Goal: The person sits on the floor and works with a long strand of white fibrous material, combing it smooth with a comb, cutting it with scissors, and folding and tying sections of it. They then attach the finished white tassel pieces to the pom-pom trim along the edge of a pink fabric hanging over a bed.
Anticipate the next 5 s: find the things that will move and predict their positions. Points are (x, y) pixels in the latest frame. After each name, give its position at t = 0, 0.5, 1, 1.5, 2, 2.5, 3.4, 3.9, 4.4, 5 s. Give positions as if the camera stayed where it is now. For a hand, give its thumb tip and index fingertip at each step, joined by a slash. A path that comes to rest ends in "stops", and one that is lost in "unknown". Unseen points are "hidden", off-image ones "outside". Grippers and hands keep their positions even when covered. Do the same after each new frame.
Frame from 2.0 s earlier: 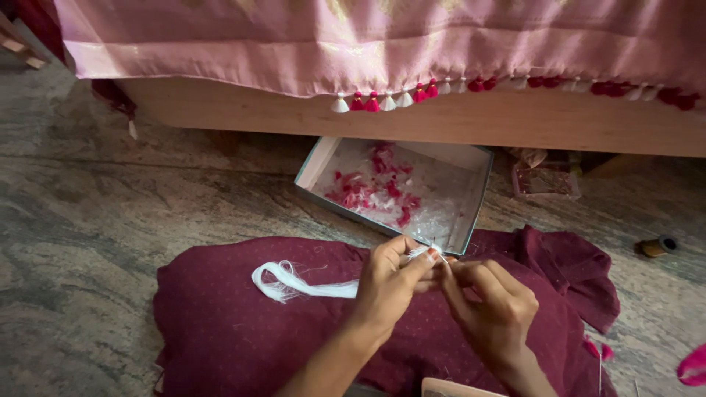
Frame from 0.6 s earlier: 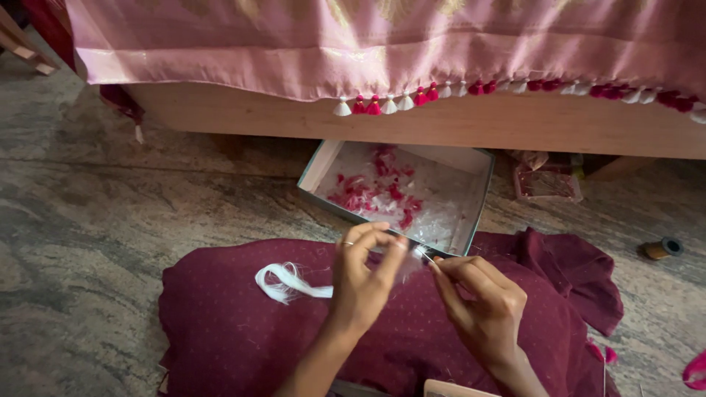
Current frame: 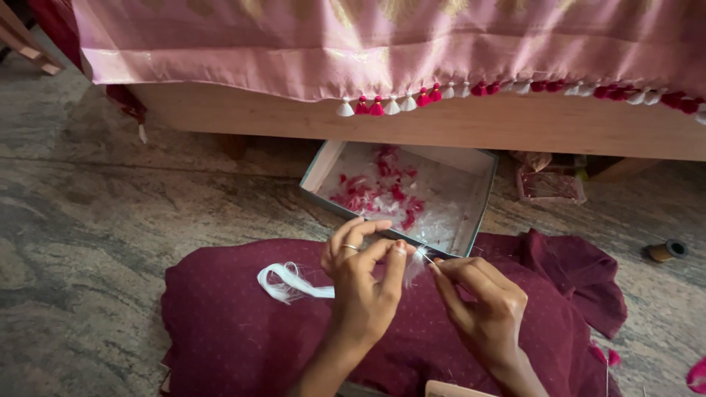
white thread bundle: (314, 290) (314, 292) (406, 289) (417, 282) (447, 278) (494, 264) (503, 300) (497, 291) (492, 286) (490, 285)
left hand: (403, 247)/(408, 250) (415, 258)/(411, 254) (403, 269)/(395, 268) (418, 272)/(407, 278) (449, 292)/(435, 298) (495, 282)/(484, 290) (426, 296)/(425, 298) (493, 309)/(488, 316) (486, 303)/(484, 309) (450, 303)/(448, 297)
right hand: (436, 270)/(440, 266) (432, 270)/(437, 259) (427, 268)/(431, 262) (456, 233)/(463, 235) (504, 188)/(513, 186) (558, 186)/(565, 192) (500, 331)/(501, 321) (479, 335)/(480, 326) (470, 334)/(471, 327) (476, 322)/(476, 315)

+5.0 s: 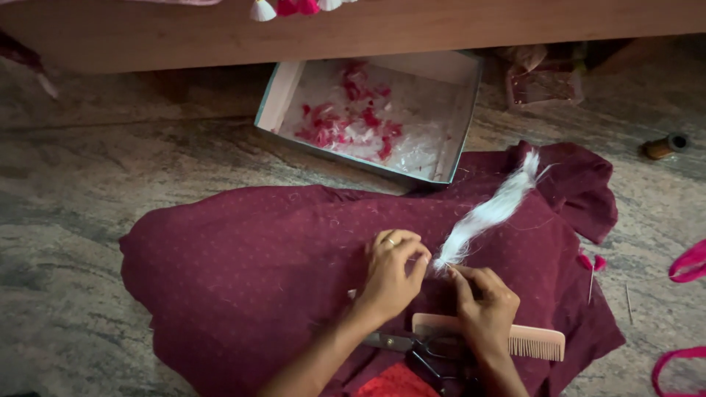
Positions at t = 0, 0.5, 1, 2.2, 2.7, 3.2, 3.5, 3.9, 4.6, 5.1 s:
white thread bundle: (469, 229) (470, 230) (471, 233) (452, 240) (458, 238) (450, 240) (451, 239) (446, 236) (458, 237) (453, 237)
left hand: (425, 254)/(423, 248) (437, 271)/(429, 266) (435, 276)/(432, 268) (395, 253)/(395, 250) (454, 261)/(449, 264) (448, 263)/(441, 263) (448, 262)/(444, 262) (447, 257)/(440, 260) (407, 276)/(407, 270) (410, 278)/(407, 283)
right hand: (455, 272)/(455, 264) (450, 275)/(449, 266) (454, 269)/(464, 280) (443, 273)/(443, 265) (443, 284)/(444, 276) (443, 291)/(440, 286) (445, 292)/(441, 288) (441, 297)/(439, 293) (427, 293)/(428, 279) (426, 286)/(437, 298)

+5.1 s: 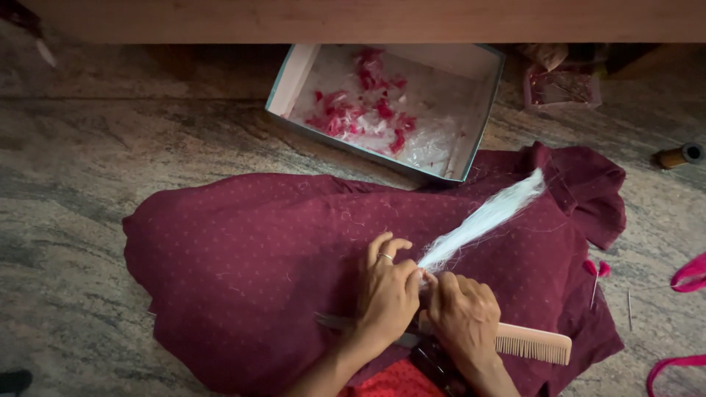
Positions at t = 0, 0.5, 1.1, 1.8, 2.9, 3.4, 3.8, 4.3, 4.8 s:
white thread bundle: (466, 233) (459, 245) (440, 261) (438, 253) (442, 254) (426, 265) (362, 275) (468, 230) (416, 266)
thin metal needle: hidden hidden (454, 264) (435, 283) hidden (476, 247) (466, 249) (465, 257) hidden
left hand: (420, 270)/(416, 275) (405, 303)/(398, 309) (433, 233)/(416, 247) (449, 221)/(457, 243) (410, 286)/(409, 295) (378, 286)/(379, 294) (234, 300)/(218, 310) (465, 243)/(455, 251) (461, 222)/(458, 219)
right hand: (434, 279)/(444, 292) (468, 254)/(481, 273) (462, 275)/(461, 264) (446, 301)/(442, 287) (435, 295)/(438, 291) (484, 253)/(485, 257) (472, 259)/(474, 255) (466, 264)/(467, 260) (428, 308)/(422, 295)

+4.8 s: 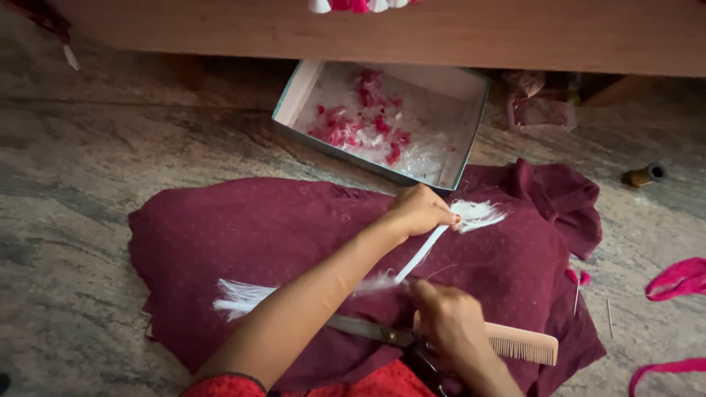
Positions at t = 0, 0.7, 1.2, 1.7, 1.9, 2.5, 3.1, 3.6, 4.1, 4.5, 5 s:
white thread bundle: (415, 262) (508, 183) (534, 176) (531, 197) (554, 199) (582, 260) (534, 265) (514, 269) (505, 268) stops
peach plastic comb: (494, 340) (494, 340) (494, 340) (494, 340) (494, 340) (684, 286) (473, 261) (574, 241) (542, 242) (585, 231) (502, 228)
thin metal needle: hidden hidden hidden hidden hidden hidden (482, 271) hidden hidden hidden (467, 270)
left hand: (457, 223)/(454, 220) (467, 137)/(454, 144) (611, 124)/(622, 121) (616, 147)/(626, 140) (692, 162)/(696, 155) (540, 267)/(546, 265) (477, 274)/(481, 276) (461, 273)/(467, 279) (442, 270)/(448, 276) (443, 272)/(450, 278) (451, 275)/(457, 280)
right hand: (425, 301)/(420, 289) (571, 165)/(574, 167) (624, 128)/(635, 116) (609, 245)/(619, 224) (510, 326)/(522, 292) (626, 312)/(634, 307) (524, 304)/(523, 280) (569, 287)/(567, 273) (571, 290)/(579, 269) (572, 269)/(587, 251) (540, 262)/(542, 257)

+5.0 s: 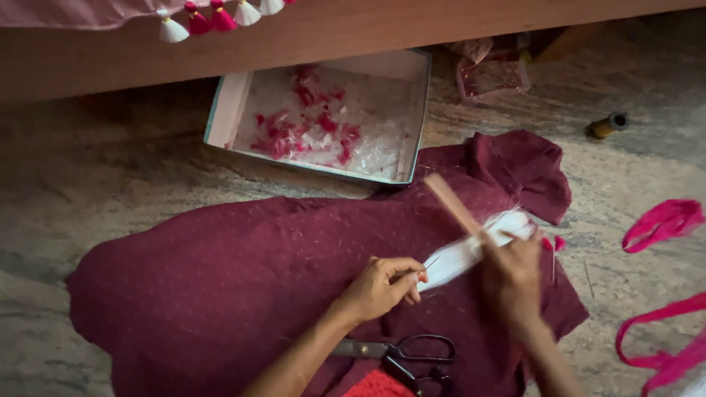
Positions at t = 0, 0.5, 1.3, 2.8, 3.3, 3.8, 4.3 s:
white thread bundle: (466, 254) (458, 251) (444, 252) (436, 255) (438, 257) (442, 258) (502, 260)
peach plastic comb: (461, 215) (467, 214) (499, 219) (511, 193) (481, 253) (551, 247) (647, 295)
thin metal needle: (431, 265) (413, 262) (386, 258) (377, 265) (378, 268) (380, 271) (646, 190)
left hand: (415, 273)/(423, 277) (390, 272)/(398, 274) (375, 267)/(379, 264) (369, 272)/(372, 269) (369, 277)/(373, 273) (371, 279)/(373, 275) (617, 202)/(623, 196)
right hand: (507, 241)/(508, 236) (513, 257)/(504, 243) (539, 267)/(536, 250) (529, 242)/(526, 225) (532, 301)/(521, 276) (561, 299)/(564, 279) (626, 321)/(640, 314)

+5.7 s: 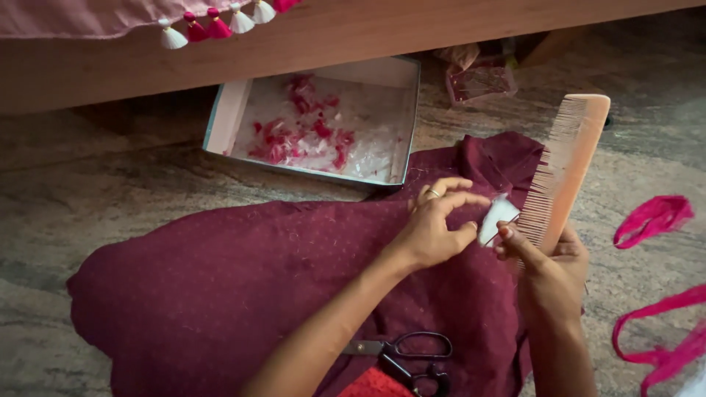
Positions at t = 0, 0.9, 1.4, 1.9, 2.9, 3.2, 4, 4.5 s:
white thread bundle: (496, 218) (516, 214) (598, 194) (515, 240) (462, 250) (463, 246) (444, 244) (436, 244)
peach plastic comb: (563, 176) (594, 190) (691, 277) (482, 255) (546, 218) (537, 209) (553, 228) (479, 253)
thin metal needle: (502, 229) (525, 225) outside (493, 244) hidden hidden hidden hidden
left hand: (477, 232)/(487, 207) (514, 250)/(518, 240) outside (480, 254)/(488, 252) (394, 260)/(403, 259) (395, 262)/(405, 262) (377, 258)/(383, 245) (376, 261)/(381, 247)
right hand: (508, 230)/(518, 217) (539, 240)/(545, 228) (667, 299)/(654, 287) (512, 298)/(512, 292) (543, 269)/(544, 266) (535, 259)/(537, 256) (557, 285)/(557, 280) (521, 304)/(513, 280)

